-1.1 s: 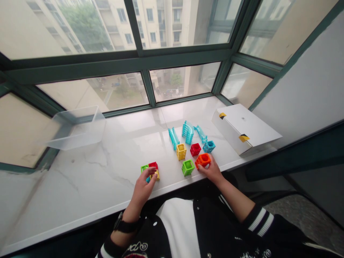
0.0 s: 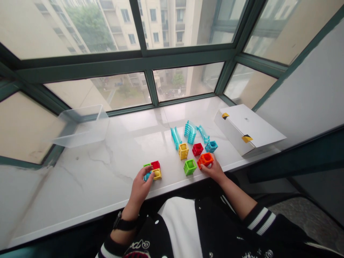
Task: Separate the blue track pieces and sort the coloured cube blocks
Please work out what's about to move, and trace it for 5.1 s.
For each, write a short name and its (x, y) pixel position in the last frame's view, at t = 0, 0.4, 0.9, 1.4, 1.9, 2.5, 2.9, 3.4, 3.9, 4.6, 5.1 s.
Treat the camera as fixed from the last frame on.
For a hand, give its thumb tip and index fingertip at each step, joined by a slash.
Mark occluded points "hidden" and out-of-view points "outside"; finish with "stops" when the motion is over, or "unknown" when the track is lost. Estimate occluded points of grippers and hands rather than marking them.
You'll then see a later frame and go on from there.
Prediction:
yellow cube block: (157, 174) (157, 174) (157, 174) (159, 174) (163, 174) (164, 175) (166, 177) (163, 171) (168, 161) (176, 158) (192, 139)
blue cube block: (148, 176) (148, 177) (149, 177) (150, 178) (156, 178) (156, 178) (156, 182) (154, 180) stops
left hand: (153, 172)/(152, 168) (151, 178)/(149, 169) (153, 178)/(154, 169) (154, 179)/(156, 170) (155, 180)/(160, 168) (154, 181)/(160, 167) (152, 182)/(160, 168) (153, 182)/(160, 167) (161, 176)/(154, 159) (176, 162)/(172, 148) (182, 156)/(177, 142)
right hand: (202, 164)/(206, 156) (202, 166)/(207, 151) (205, 156)/(204, 144) (163, 182)/(159, 175) (165, 183)/(163, 175) (166, 185)/(167, 177) (168, 183)/(170, 177) (164, 176)/(169, 170) (170, 164)/(170, 149) (175, 163)/(175, 146) (190, 143)/(191, 133)

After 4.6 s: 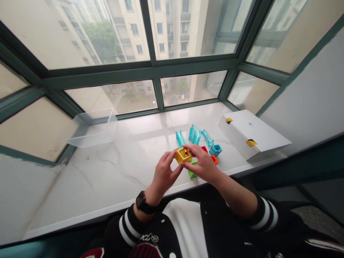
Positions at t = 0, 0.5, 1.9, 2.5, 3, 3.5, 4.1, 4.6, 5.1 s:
yellow cube block: (183, 156) (198, 141) (189, 147) stops
red cube block: (166, 166) (166, 166) (166, 166) (166, 166) (166, 166) (166, 166) (166, 166) (169, 173) (170, 175)
left hand: (182, 162)/(179, 148) (188, 157)/(183, 143) (189, 154)/(188, 149) (187, 154)/(185, 147) (152, 159)/(148, 152) (158, 180)/(159, 172) (161, 181)/(165, 175) (159, 186)/(167, 175) (161, 188)/(167, 178)
right hand: (182, 162)/(182, 147) (196, 145)/(196, 135) (189, 152)/(186, 144) (189, 152)/(186, 144) (188, 152)/(186, 144) (187, 154)/(187, 139) (181, 161)/(176, 153) (171, 182)/(165, 169) (174, 176)/(172, 173)

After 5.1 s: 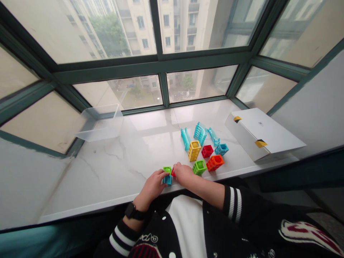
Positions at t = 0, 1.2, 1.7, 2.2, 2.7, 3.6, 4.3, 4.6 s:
red cube block: (174, 172) (180, 163) (176, 160) (181, 162) (182, 161) (211, 145) (208, 146) (207, 147)
left hand: (164, 185)/(170, 175) (177, 171)/(174, 159) (176, 170)/(170, 156) (180, 172)/(174, 156) (181, 173)/(173, 154) (171, 165)/(169, 160) stops
right hand: (177, 173)/(176, 170) (181, 168)/(178, 157) (185, 168)/(181, 149) (185, 167)/(181, 149) (182, 169)/(180, 149) (211, 149)/(208, 141) (208, 151)/(208, 146) (208, 151)/(208, 147)

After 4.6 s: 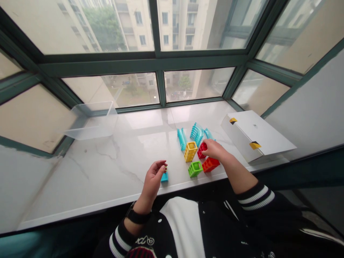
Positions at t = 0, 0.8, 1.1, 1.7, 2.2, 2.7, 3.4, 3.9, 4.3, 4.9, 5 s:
blue cube block: (164, 177) (164, 177) (164, 177) (164, 177) (163, 176) (165, 176) (173, 167) (182, 161) (187, 157) (182, 160) (180, 161)
green cube block: (164, 167) (164, 167) (164, 167) (164, 167) (163, 167) (162, 167) (165, 158) (159, 165) (164, 167) stops
left hand: (164, 165)/(165, 162) (161, 166)/(161, 162) (160, 167)/(159, 164) (162, 168)/(162, 165) (164, 179)/(165, 170) (163, 180)/(167, 171) (172, 176)/(169, 162) (165, 172)/(166, 164) (168, 176)/(170, 169) (169, 172)/(168, 161) (172, 174)/(169, 160)
right hand: (204, 152)/(204, 148) (204, 152)/(203, 148) (204, 153)/(204, 147) (203, 154)/(202, 147) (201, 154)/(202, 146) (201, 146)/(197, 142) (171, 173)/(171, 158) (184, 162)/(180, 149) (191, 159)/(186, 147) (183, 170)/(186, 148) (181, 171)/(184, 151)

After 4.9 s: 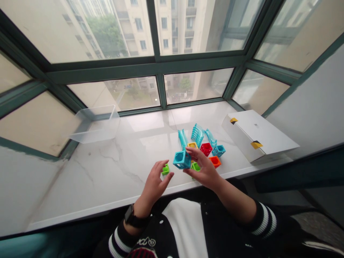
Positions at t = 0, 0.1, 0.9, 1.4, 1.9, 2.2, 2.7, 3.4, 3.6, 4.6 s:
blue cube block: (182, 161) (180, 162) (179, 164) (188, 159) (232, 145) (223, 146) stops
left hand: (171, 173)/(170, 162) (173, 174)/(170, 160) (178, 173)/(172, 160) (180, 175)/(173, 159) (160, 169)/(155, 157) (157, 169)/(152, 158) (157, 170)/(153, 160) (160, 171)/(157, 162) (163, 174)/(161, 164) (159, 168)/(158, 158)
right hand: (184, 170)/(186, 148) (182, 171)/(184, 151) (182, 170)/(181, 153) (189, 168)/(189, 147) (227, 149)/(234, 138) (221, 150)/(226, 140) (217, 151)/(221, 142) (216, 152)/(220, 144) (218, 155)/(223, 143) (196, 159)/(195, 147)

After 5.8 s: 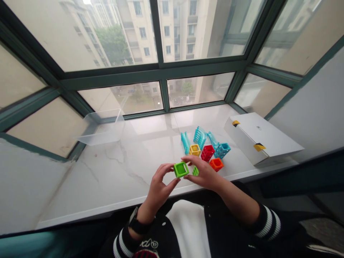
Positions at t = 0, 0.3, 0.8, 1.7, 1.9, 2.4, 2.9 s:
green cube block: (181, 169) (194, 168) (208, 163) (200, 166) stops
left hand: (178, 177)/(176, 166) (190, 178)/(187, 163) (198, 178)/(196, 164) stops
right hand: (184, 176)/(181, 160) (199, 174)/(193, 161) (213, 167)/(208, 155) (205, 170)/(199, 159) stops

